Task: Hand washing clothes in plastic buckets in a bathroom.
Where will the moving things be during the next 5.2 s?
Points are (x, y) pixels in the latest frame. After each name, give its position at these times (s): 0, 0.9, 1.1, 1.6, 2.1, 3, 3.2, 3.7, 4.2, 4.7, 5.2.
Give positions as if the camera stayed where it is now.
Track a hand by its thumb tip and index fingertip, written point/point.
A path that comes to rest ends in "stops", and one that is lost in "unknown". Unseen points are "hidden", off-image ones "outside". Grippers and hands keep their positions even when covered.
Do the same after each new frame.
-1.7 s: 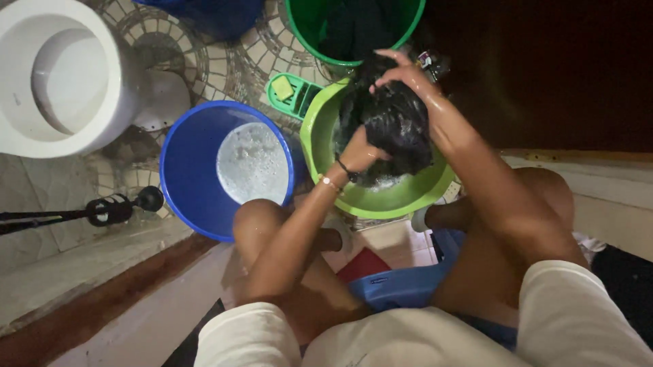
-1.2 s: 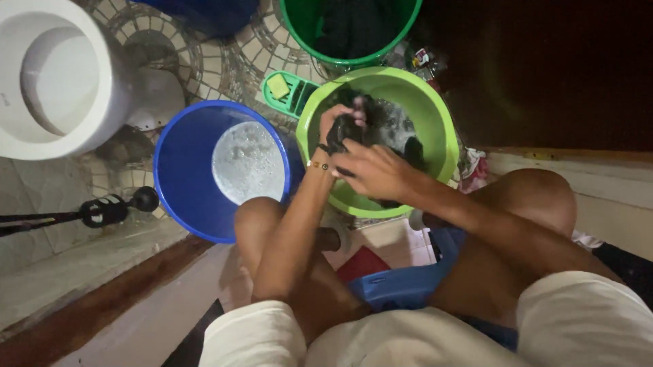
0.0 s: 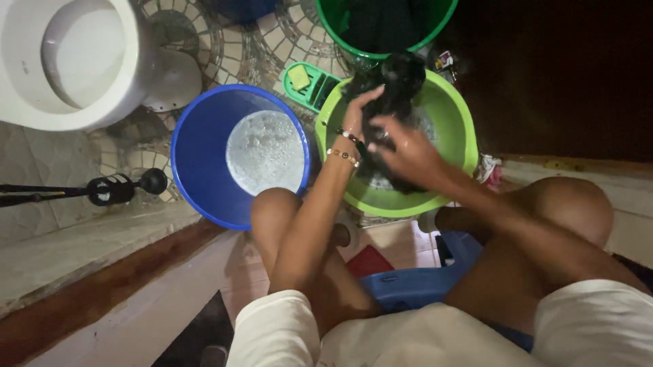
wet black garment: (393, 112) (411, 124) (410, 131) (411, 138) (409, 140) (385, 139) (382, 137) (382, 101) (366, 123) (401, 164) (408, 156)
left hand: (374, 88)/(382, 98) (406, 99)/(415, 91) (388, 79)/(424, 91) (445, 135)/(448, 129) (446, 161)/(446, 153) (430, 128)/(420, 126) (429, 129)/(416, 124) (402, 90)/(401, 85) (356, 101)/(365, 81) (380, 139)/(358, 127) (386, 149)/(395, 133)
right hand: (376, 146)/(381, 117) (415, 79)/(427, 49) (405, 98)/(423, 82) (415, 111)/(420, 78) (415, 145)/(385, 107) (399, 106)/(405, 95) (405, 101)/(411, 100) (386, 127)/(404, 68) (363, 174)/(363, 150) (422, 177)/(422, 180) (427, 169)/(449, 141)

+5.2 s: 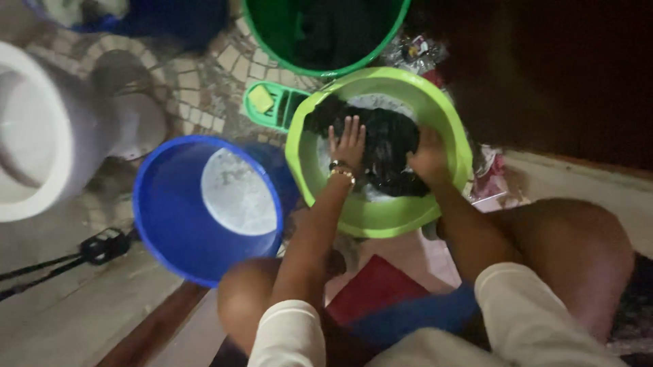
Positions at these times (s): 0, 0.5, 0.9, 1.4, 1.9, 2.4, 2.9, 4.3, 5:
wet black garment: (383, 145) (387, 149) (384, 151) (368, 138) (343, 161) (325, 196) (296, 168) (290, 132) (317, 155)
left hand: (358, 143)/(362, 124) (359, 147)/(369, 125) (363, 164)/(359, 157) (367, 167)/(345, 167) (322, 174)/(347, 169) (293, 187)/(344, 159) (255, 148)/(324, 143) (305, 147)/(330, 144) (288, 120)/(317, 117)
right hand: (406, 154)/(421, 120) (407, 150)/(425, 134) (401, 144)/(423, 128) (385, 178)/(399, 170) (347, 206)/(367, 197) (337, 250)/(324, 246) (342, 213)/(333, 216) (344, 212)/(325, 202) (359, 150)/(316, 181)

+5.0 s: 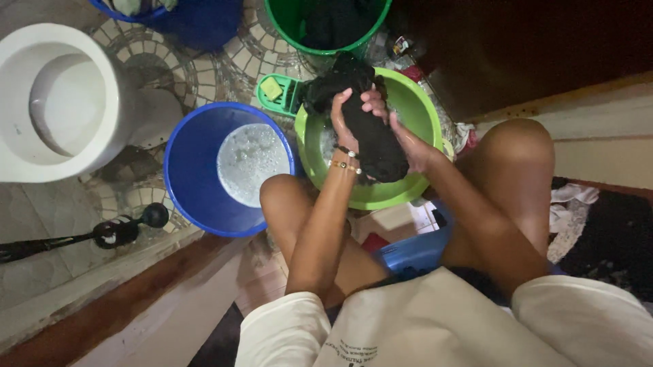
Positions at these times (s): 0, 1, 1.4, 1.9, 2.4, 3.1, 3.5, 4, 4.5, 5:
wet black garment: (365, 120) (396, 149) (394, 129) (387, 132) (379, 158) (402, 178) (400, 192) (397, 191) (289, 64) outside
left hand: (346, 91)/(368, 88) (386, 157)/(398, 169) (392, 159)/(398, 170) (354, 120)/(362, 120) (372, 111)/(382, 113) (407, 144)/(414, 146) (421, 155)/(427, 159) (409, 152)/(411, 152) (306, 26)/(306, 26) outside
right hand: (398, 117)/(361, 145) (410, 116)/(391, 118) (384, 114)/(385, 104) (382, 121)/(415, 101) (375, 150)/(390, 117) (442, 81)/(405, 92) (389, 127)/(396, 107) (391, 104)/(398, 108) outside (349, 14)/outside

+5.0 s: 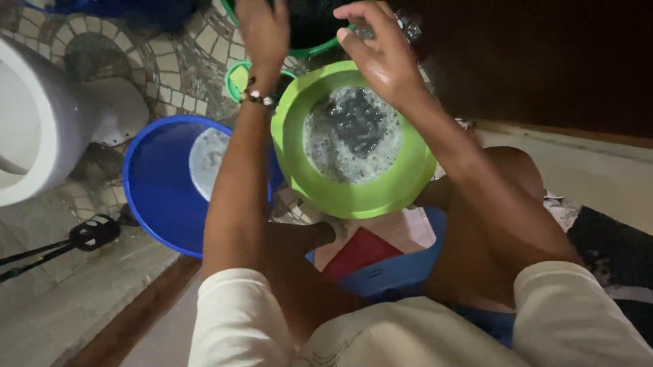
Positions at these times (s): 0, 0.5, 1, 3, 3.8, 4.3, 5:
lime green plastic basin: (355, 139) (355, 139) (355, 139) (355, 139) (390, 151) (384, 144) (351, 159)
blue bucket of soapy water: (196, 186) (196, 186) (196, 186) (196, 186) (231, 203) (231, 208) (229, 227)
dark green plastic bucket: (301, 22) (301, 22) outside hidden hidden hidden hidden
right hand: (341, 37)/(339, 16) (340, 40)/(339, 22) (346, 43)/(346, 24) (363, 53)/(364, 36) (359, 217)/(364, 199) (363, 199)/(364, 188) (346, 156)/(345, 138)

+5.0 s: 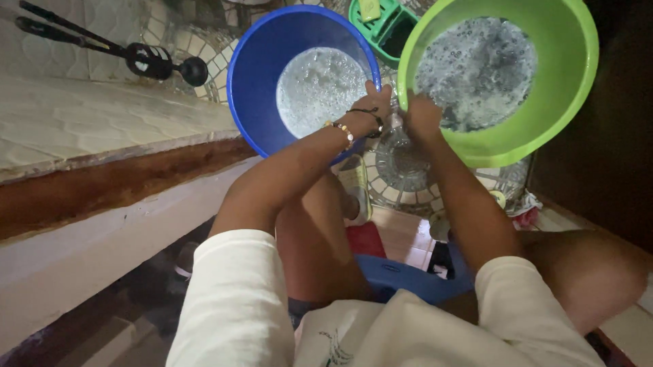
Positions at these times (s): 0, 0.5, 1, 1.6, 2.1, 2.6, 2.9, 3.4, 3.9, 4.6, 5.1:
lime green plastic basin: (497, 73) (480, 93) (424, 130) stops
blue bucket of soapy water: (304, 86) (312, 83) (317, 91) (325, 101) (347, 89) (341, 98) (333, 101) (329, 92) (317, 76) (255, 75) (255, 75)
left hand: (383, 112)/(385, 94) (383, 137)/(383, 128) (385, 150)/(382, 143) (385, 161)/(374, 150) (376, 162)/(374, 149) (370, 167)/(371, 159) (368, 172)/(367, 167) (369, 159)/(370, 153) (366, 142)/(364, 140) (369, 39)/(369, 5) (369, 21)/outside
right hand: (400, 110)/(410, 91) (374, 99)/(385, 87) (383, 113)/(399, 96) (384, 135)/(399, 127) (385, 143)/(398, 141) (386, 145)/(396, 142) (385, 141)/(394, 136) (388, 126)/(397, 118) (381, 108)/(390, 100) (396, 28)/(406, 35) (412, 28)/(425, 18)

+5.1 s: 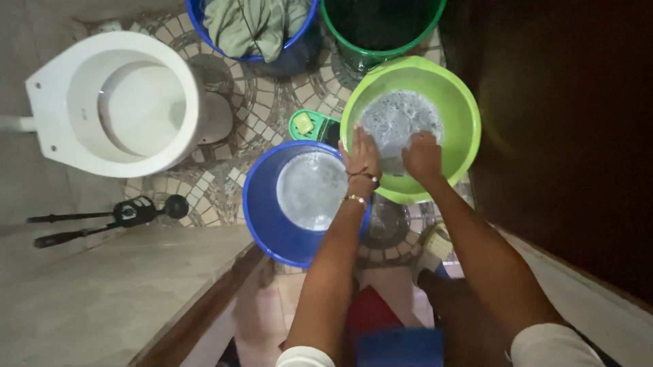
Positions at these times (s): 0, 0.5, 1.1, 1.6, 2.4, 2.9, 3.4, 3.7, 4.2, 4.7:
lime green plastic basin: (410, 129) (410, 129) (388, 150) (404, 157) (419, 167) (414, 167) (382, 174) (365, 177) (286, 156) (220, 129)
left hand: (370, 151)/(367, 133) (371, 168)/(369, 148) (364, 165)/(361, 144) (349, 141)/(340, 126) (343, 154)/(338, 149) (340, 147)/(329, 145) (302, 174)/(290, 178) (285, 190)/(274, 195) (233, 210)/(223, 214) (218, 208)/(220, 206)
right hand: (406, 149)/(414, 139) (419, 154)/(420, 144) (443, 166)/(451, 151) (467, 186)/(481, 176) (483, 188)/(495, 188) (479, 187)/(489, 184) (455, 170)/(459, 164) (429, 154)/(428, 147) (311, 139)/(302, 125) (178, 133)/(172, 123)

